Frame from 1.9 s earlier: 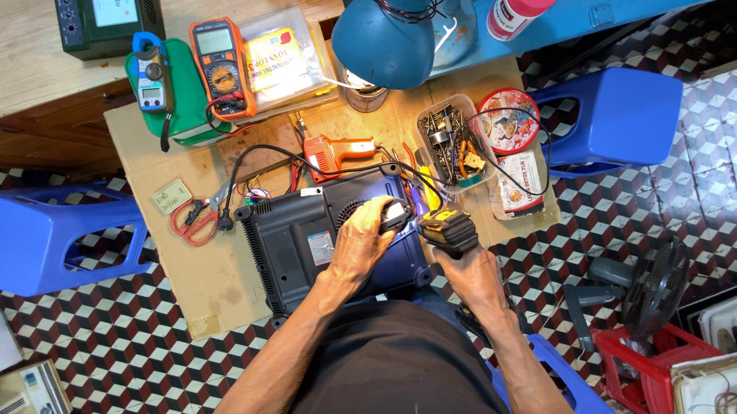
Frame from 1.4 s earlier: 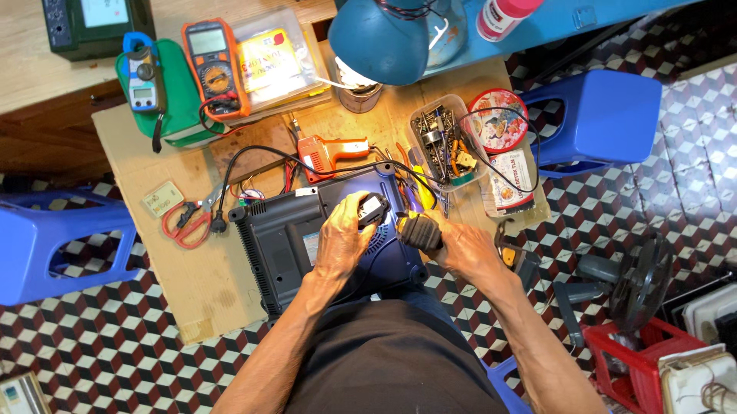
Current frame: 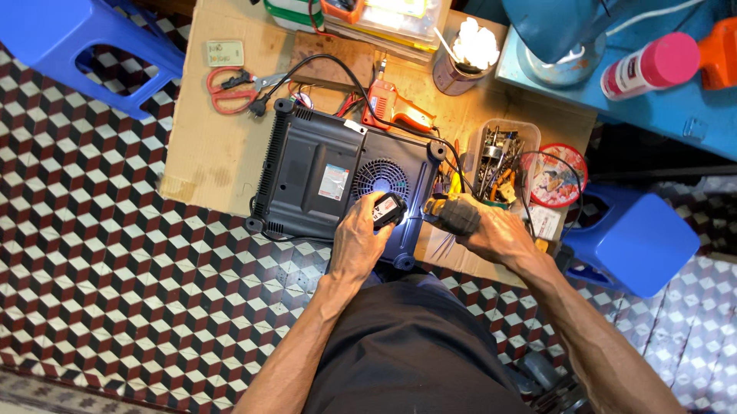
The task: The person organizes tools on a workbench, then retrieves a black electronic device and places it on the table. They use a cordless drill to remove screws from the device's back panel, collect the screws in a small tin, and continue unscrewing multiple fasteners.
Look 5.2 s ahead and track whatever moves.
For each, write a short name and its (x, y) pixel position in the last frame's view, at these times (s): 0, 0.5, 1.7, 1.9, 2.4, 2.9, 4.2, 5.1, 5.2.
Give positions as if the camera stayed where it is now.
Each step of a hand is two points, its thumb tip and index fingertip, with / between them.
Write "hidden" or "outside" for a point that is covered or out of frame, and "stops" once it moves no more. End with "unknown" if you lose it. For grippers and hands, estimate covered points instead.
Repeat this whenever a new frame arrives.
yellow and black cordless drill: (456, 215) (463, 211) (475, 223) (485, 231) (444, 203) (410, 230) (430, 259) (457, 188) (457, 200)
small black headlamp with gold rim: (387, 209) (396, 207) (400, 205) (396, 204) (288, 188) (318, 95) (377, 100) (412, 119) (412, 124)
left hand: (392, 224)/(381, 194) (401, 221)/(389, 192) (405, 220)/(394, 191) (400, 217)/(389, 189) (306, 190)/(278, 173) (319, 96)/(302, 101) (377, 98)/(364, 97) (408, 134)/(417, 99) (407, 138)/(417, 103)
right hand: (462, 235)/(459, 203) (459, 234)/(460, 213) (466, 247)/(473, 231) (474, 257)/(480, 235) (418, 227)/(425, 207) (373, 238)/(391, 221) (396, 254)/(406, 246) (433, 196)/(440, 186) (432, 207)/(441, 194)

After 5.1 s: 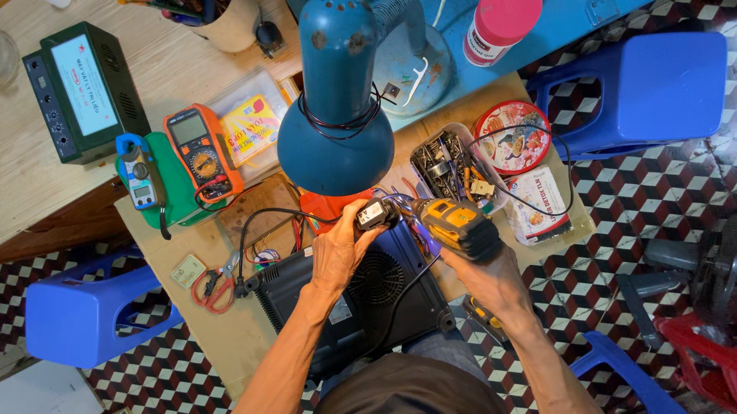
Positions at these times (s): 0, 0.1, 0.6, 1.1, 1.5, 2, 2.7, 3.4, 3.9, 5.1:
yellow and black cordless drill: (459, 229) (469, 239) (547, 341) outside outside (477, 413) (437, 398) (422, 398) (425, 364) (390, 322)
small black headlamp with gold rim: (375, 214) (379, 217) (447, 312) (483, 352) (401, 330) (360, 349) (362, 368) (341, 351) (347, 355) (337, 386)
left hand: (383, 227)/(365, 198) (386, 229)/(368, 200) (445, 330)/(439, 293) (480, 371)/(474, 332) (408, 351)/(384, 318) (369, 367)/(341, 342) (371, 382)/(344, 354) (339, 367)/(328, 347) (344, 370)/(335, 351) (336, 405)/(343, 387)
right hand: (447, 254)/(445, 239) (454, 264)/(452, 246) (511, 351)/(514, 332) outside outside outside outside/(441, 407) outside/(423, 370) (420, 388)/(421, 356) (406, 348)/(392, 319)

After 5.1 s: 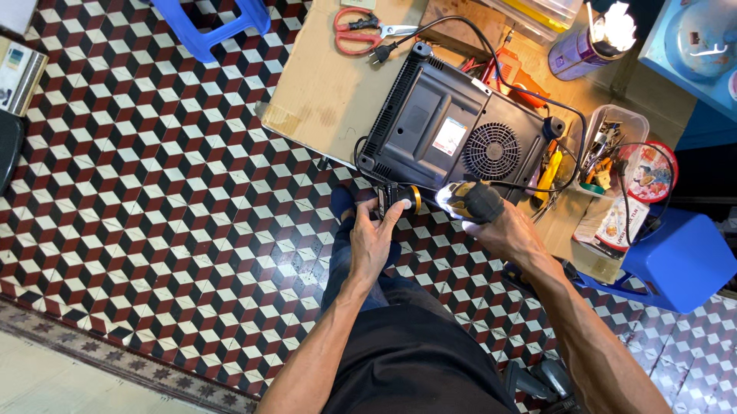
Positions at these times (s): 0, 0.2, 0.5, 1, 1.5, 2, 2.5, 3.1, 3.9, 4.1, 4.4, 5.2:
yellow and black cordless drill: (474, 202) (474, 205) (474, 209) (476, 214) (489, 232) (532, 265) (520, 274) (582, 231) (516, 122) stops
small black headlamp with gold rim: (398, 198) (404, 191) (406, 184) (404, 182) (404, 182) (435, 151) (427, 102) (467, 75) (491, 125) (526, 166) (563, 164) (606, 151)
round red tin: (646, 173) (646, 173) (646, 173) (646, 173) (646, 173) (646, 173) (646, 173) (646, 173) (646, 173) (646, 173) (636, 185) (638, 184)
round tin lid with picture and gold underside: (648, 171) (648, 171) (648, 171) (648, 171) (648, 171) (648, 171) (648, 171) (648, 171) (648, 171) (648, 171) (637, 184) (639, 183)
left hand: (399, 205)/(384, 207) (405, 198)/(389, 200) (404, 188)/(396, 192) (392, 182)/(397, 193) (394, 180)/(399, 193) (415, 150)/(439, 171) (412, 100)/(428, 130) (465, 61)/(447, 94) (512, 112)/(492, 124) (559, 148)/(534, 150) (610, 153)/(571, 152) (652, 151)/(620, 137)
right hand: (467, 229)/(471, 204) (465, 230)/(470, 207) (463, 234)/(471, 211) (463, 237)/(471, 219) (471, 253)/(480, 241) (490, 281)/(495, 270) (488, 287)/(495, 274) (572, 220)/(556, 209) (585, 183)/(578, 183) (686, 194)/(678, 197) (663, 176)/(668, 179) (660, 181)/(662, 188)

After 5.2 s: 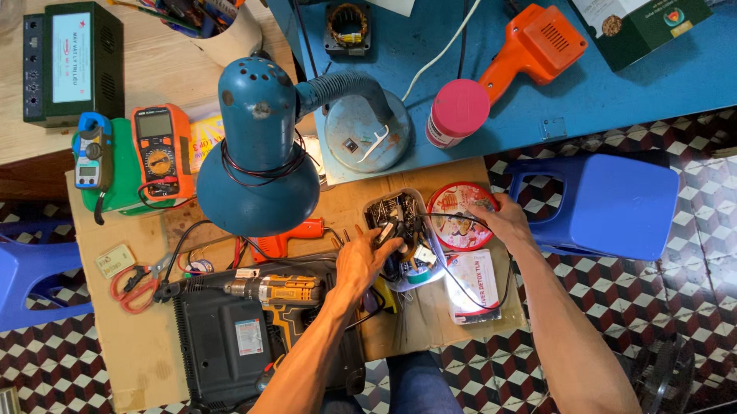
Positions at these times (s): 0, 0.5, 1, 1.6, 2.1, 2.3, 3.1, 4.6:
round red tin: (463, 217) (461, 219) (504, 241) (144, 371) (142, 350) (133, 357) (146, 346) (177, 325)
round tin lid with picture and gold underside: (463, 215) (461, 217) (508, 236) (167, 358) (177, 343) (169, 349) (146, 346) (165, 347)
left hand: (398, 240)/(380, 230) (396, 252)/(379, 236) (358, 270)/(372, 278) (80, 381)/(122, 371) (143, 318)/(170, 321) (125, 322)/(154, 328) (154, 317)/(171, 316) (134, 301)/(150, 313)
right hand: (472, 207)/(491, 200) (483, 204)/(493, 207) (539, 245)/(539, 223) (153, 359)/(165, 339) (78, 371)/(72, 355) (62, 376)/(68, 366) (63, 356)/(80, 351) (85, 377)/(102, 379)

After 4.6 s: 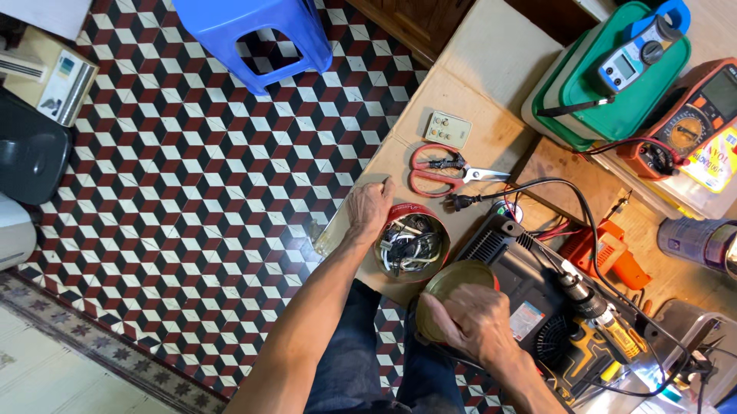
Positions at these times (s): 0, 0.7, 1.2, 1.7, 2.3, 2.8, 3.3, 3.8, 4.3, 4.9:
round tin lid with picture and gold underside: (457, 299) (488, 168) (483, 173) stops
left hand: (391, 180)/(383, 198) (401, 270)/(380, 247) (404, 269)/(382, 256) (402, 246)/(395, 236) (401, 272)/(399, 266) (405, 258)/(408, 251) (395, 244)/(414, 253) (417, 253)/(421, 257) (408, 257)/(408, 249) (401, 252)/(414, 246)
right hand: (429, 295)/(454, 320) (484, 231)/(496, 243) (458, 372)/(457, 379) (453, 356)/(454, 360) (450, 357)/(450, 359) (446, 358)/(446, 357) (447, 359)/(448, 360) (447, 360)/(448, 364) (449, 362)/(449, 363) (457, 372)/(457, 372)

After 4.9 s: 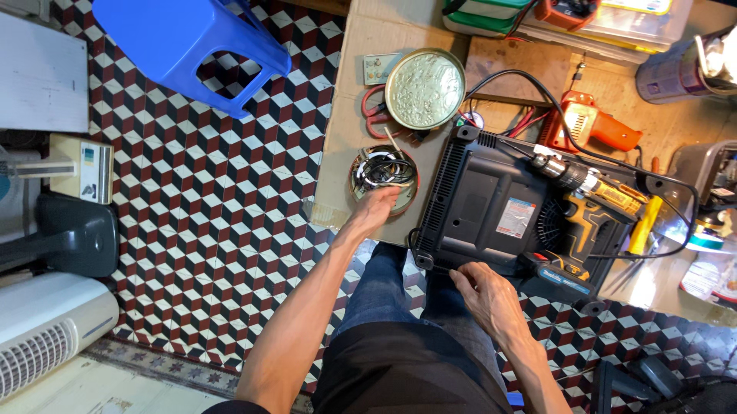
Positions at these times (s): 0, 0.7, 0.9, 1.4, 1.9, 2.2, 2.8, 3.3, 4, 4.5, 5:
yellow and black cordless drill: (603, 200) (589, 204) (594, 196) outside outside outside (542, 264) (502, 237) (470, 234) (476, 227) (481, 232)
left hand: (387, 198)/(399, 188) (413, 227)/(420, 247) (458, 261)/(460, 270) (501, 280)/(496, 283) (545, 289)/(534, 289) (485, 292)/(477, 291) (445, 250)/(417, 230) (452, 242)/(423, 217) (451, 239)/(423, 216) (453, 236)/(425, 214) (455, 218)/(428, 189)
right hand: (455, 275)/(460, 278) (569, 226)/(594, 229) (557, 219)/(587, 224) (674, 282)/(684, 267) outside (716, 346)/(716, 329) (521, 286)/(526, 269) (492, 261)/(496, 242) (467, 253)/(473, 217) (466, 251)/(470, 234) (467, 254)/(474, 233)

